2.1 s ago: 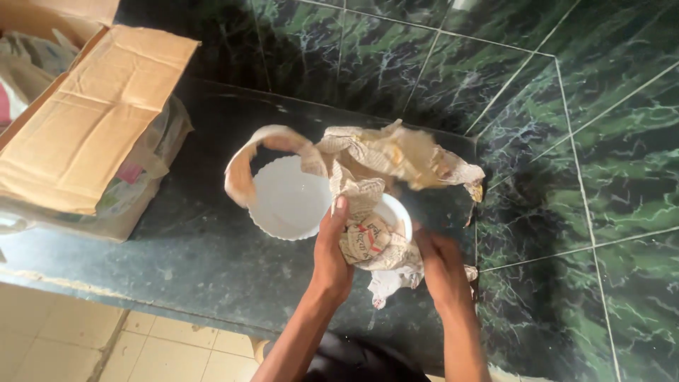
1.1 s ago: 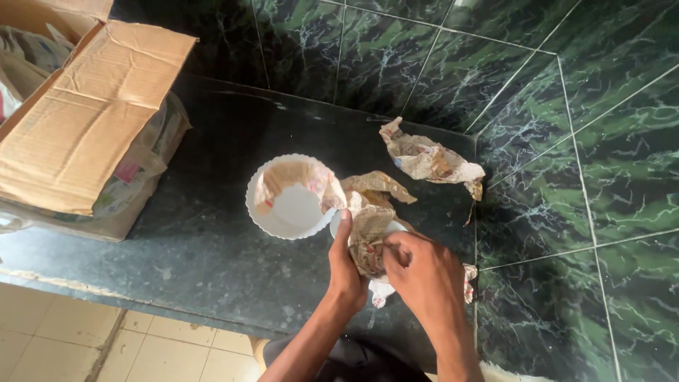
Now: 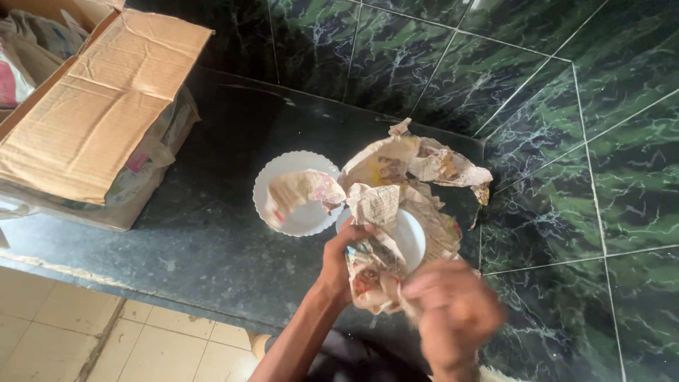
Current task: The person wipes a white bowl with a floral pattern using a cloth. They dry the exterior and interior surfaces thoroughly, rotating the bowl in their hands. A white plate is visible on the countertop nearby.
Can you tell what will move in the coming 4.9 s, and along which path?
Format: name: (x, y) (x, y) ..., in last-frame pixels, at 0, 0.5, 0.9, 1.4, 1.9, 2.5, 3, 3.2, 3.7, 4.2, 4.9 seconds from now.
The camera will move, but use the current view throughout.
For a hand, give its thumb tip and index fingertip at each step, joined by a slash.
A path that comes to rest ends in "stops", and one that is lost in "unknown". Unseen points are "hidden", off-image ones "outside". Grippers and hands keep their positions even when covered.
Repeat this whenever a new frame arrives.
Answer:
white bowl with yellow floral pattern: (395, 240) (382, 241) (405, 231) (493, 232) (472, 225) (421, 201) (366, 219) (364, 218) (365, 203) (409, 193) (433, 219)
large crumpled newspaper sheet: (373, 212) (353, 195) (358, 193) (464, 138) (455, 155) (461, 156) stops
white wiping cloth: (395, 283) (395, 283) (395, 283) (395, 283) (395, 283) (395, 283) (395, 283) (395, 283) (384, 276) (482, 198) (502, 183)
left hand: (361, 230)/(375, 215) (328, 220)/(345, 231) (364, 214)/(367, 202) (465, 157)/(474, 154) (408, 159)/(409, 165) (397, 185)/(410, 167) (377, 191)/(342, 210) (365, 185)/(336, 213) (334, 168)/(323, 204) (431, 174)/(404, 211) (416, 162)/(403, 196)
right hand: (433, 287)/(424, 285) (406, 274)/(391, 251) (418, 272)/(416, 255) (493, 263)/(505, 255) (473, 256)/(481, 248) (431, 237)/(437, 222) (391, 227)/(390, 192) (377, 243)/(377, 215) (383, 280)/(387, 264) (462, 211)/(443, 152) (505, 176)/(462, 181)

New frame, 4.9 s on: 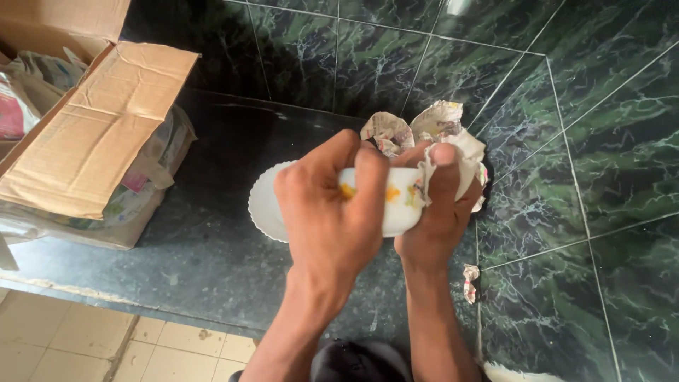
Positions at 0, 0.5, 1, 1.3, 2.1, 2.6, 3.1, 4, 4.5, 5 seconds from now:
white bowl with yellow floral pattern: (384, 199) (332, 177) (305, 183) (292, 184) (311, 193) (329, 197) (340, 194) (374, 178) (349, 189) (364, 194)
white wiping cloth: (451, 166) (403, 179) (357, 187) (349, 188) (352, 192) (371, 192) (389, 196) (423, 173) (401, 180) (417, 187)
left hand: (364, 148)/(357, 181) (283, 146)/(289, 181) (255, 149)/(263, 180) (232, 161)/(247, 166) (257, 164)/(268, 174) (298, 173)/(291, 197) (273, 154)/(303, 170) (353, 168)/(363, 148) (299, 171)/(346, 154) (326, 171)/(353, 154)
right hand: (451, 158)/(418, 167) (409, 170)/(387, 128) (352, 187)/(349, 129) (361, 167)/(331, 130) (368, 165)/(341, 130) (372, 196)/(366, 134) (396, 179)/(369, 169) (429, 168)/(421, 139) (407, 174)/(391, 144) (414, 177)/(400, 172)

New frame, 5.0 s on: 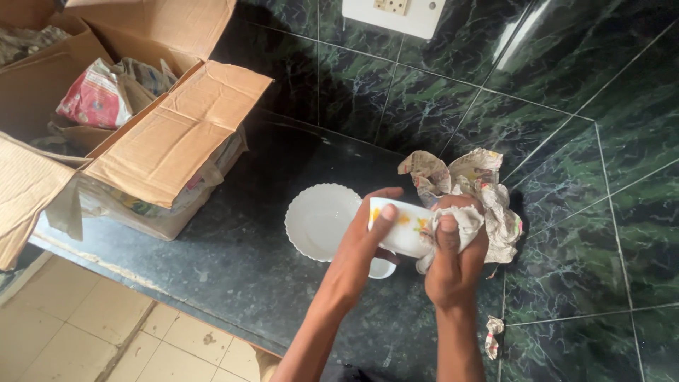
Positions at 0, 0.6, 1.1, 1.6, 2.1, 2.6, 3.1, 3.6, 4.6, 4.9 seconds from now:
white bowl with yellow floral pattern: (404, 227) (397, 222) (390, 216) (378, 205) (383, 207) (416, 240) (429, 251) (422, 244) (404, 215) (377, 195)
white wiping cloth: (456, 228) (439, 218) (441, 214) (419, 217) (436, 224) (478, 241) (503, 300) (491, 248) (447, 249) (389, 244)
left hand: (374, 201)/(396, 189) (355, 197)/(386, 185) (386, 207)/(375, 190) (401, 201)/(375, 184) (397, 198)/(373, 187) (386, 202)/(400, 205) (390, 220)/(420, 198) (434, 227)/(417, 203) (389, 213)/(378, 217) (338, 190)/(349, 195)
right hand: (455, 219)/(440, 211) (451, 205)/(425, 182) (433, 212)/(429, 179) (406, 216)/(410, 177) (448, 221)/(443, 171) (471, 223)/(454, 223) (491, 281)/(482, 249) (491, 230)/(478, 228) (417, 242)/(451, 193) (442, 216)/(417, 188)

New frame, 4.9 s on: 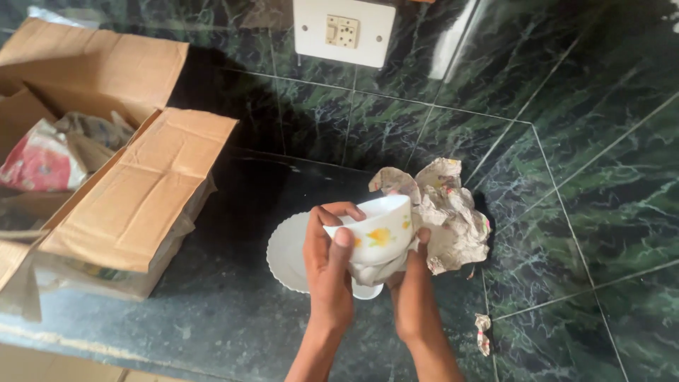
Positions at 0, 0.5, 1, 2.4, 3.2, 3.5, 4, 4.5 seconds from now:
white bowl with yellow floral pattern: (371, 230) (359, 214) (333, 213) (352, 245) (357, 233) (353, 223) (341, 228) (331, 248)
white wiping cloth: (382, 270) (405, 268) (360, 262) (391, 274) (400, 254) (391, 243) (371, 253) (358, 285)
left hand: (335, 232)/(343, 232) (350, 226)/(346, 218) (307, 203)/(314, 211) (335, 225)/(342, 234) (342, 212)/(344, 223) (338, 204)/(342, 216) (327, 214)/(326, 221) (319, 254)/(314, 254)
right hand: (429, 238)/(400, 211) (413, 273)/(450, 246) (354, 253)/(386, 221) (380, 286)/(394, 253) (394, 266)/(406, 236) (389, 256)/(397, 227) (366, 268)/(375, 238) (346, 296)/(387, 240)

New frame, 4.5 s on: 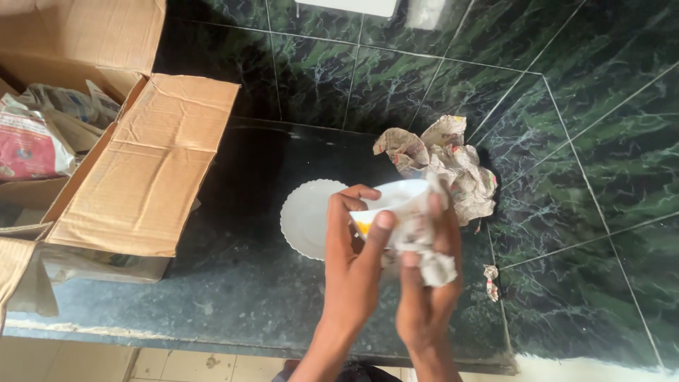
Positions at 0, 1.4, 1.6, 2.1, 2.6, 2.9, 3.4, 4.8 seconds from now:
white bowl with yellow floral pattern: (388, 208) (364, 163) (383, 158) (418, 174) (421, 154) (427, 169) (430, 158) (430, 163)
white wiping cloth: (422, 239) (405, 189) (418, 186) (438, 212) (466, 184) (474, 184) (475, 190) (471, 204)
left hand: (380, 214)/(369, 215) (318, 151)/(341, 138) (336, 142)/(352, 132) (391, 162)/(394, 132) (436, 154)/(409, 120) (394, 142)/(420, 134) (460, 163)/(424, 130) (405, 144)/(406, 131)
right hand: (417, 250)/(443, 194) (410, 197)/(431, 133) (421, 191)/(440, 126) (479, 187)/(456, 145) (440, 179)/(464, 160) (491, 169)/(491, 148) (467, 175)/(481, 160) (420, 202)/(467, 171)

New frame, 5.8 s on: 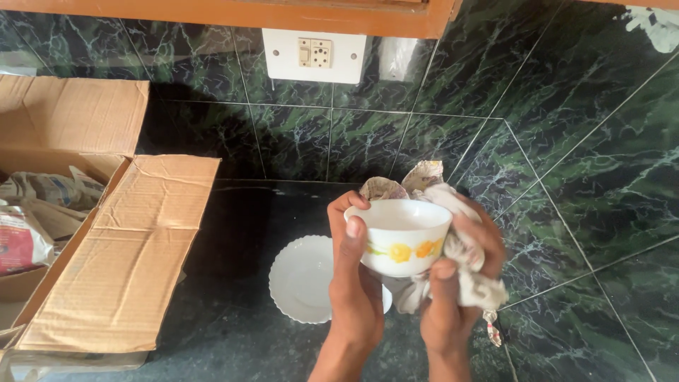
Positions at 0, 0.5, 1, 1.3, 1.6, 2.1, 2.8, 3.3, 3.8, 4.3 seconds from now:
white bowl with yellow floral pattern: (399, 237) (391, 237) (410, 231) (397, 214) (398, 227) (422, 237) (419, 274) (407, 285) (420, 252) (369, 253)
white wiping cloth: (460, 260) (433, 250) (468, 254) (437, 242) (443, 241) (468, 262) (456, 265) (450, 280) (467, 266) (409, 273)
left hand: (353, 222)/(364, 205) (350, 216)/(365, 211) (368, 214)/(370, 198) (372, 214)/(380, 200) (354, 209)/(384, 203) (400, 223)/(392, 224) (383, 214)/(395, 263) (347, 237)/(375, 280) (412, 220)/(405, 259) (325, 201)/(339, 225)
right hand: (432, 263)/(455, 234) (447, 234)/(444, 187) (516, 241)/(511, 229) (429, 242)/(449, 213) (448, 217)/(441, 200) (504, 230)/(482, 215) (458, 220)/(450, 217) (467, 231)/(435, 233) (455, 239)/(439, 229) (430, 229)/(416, 215)

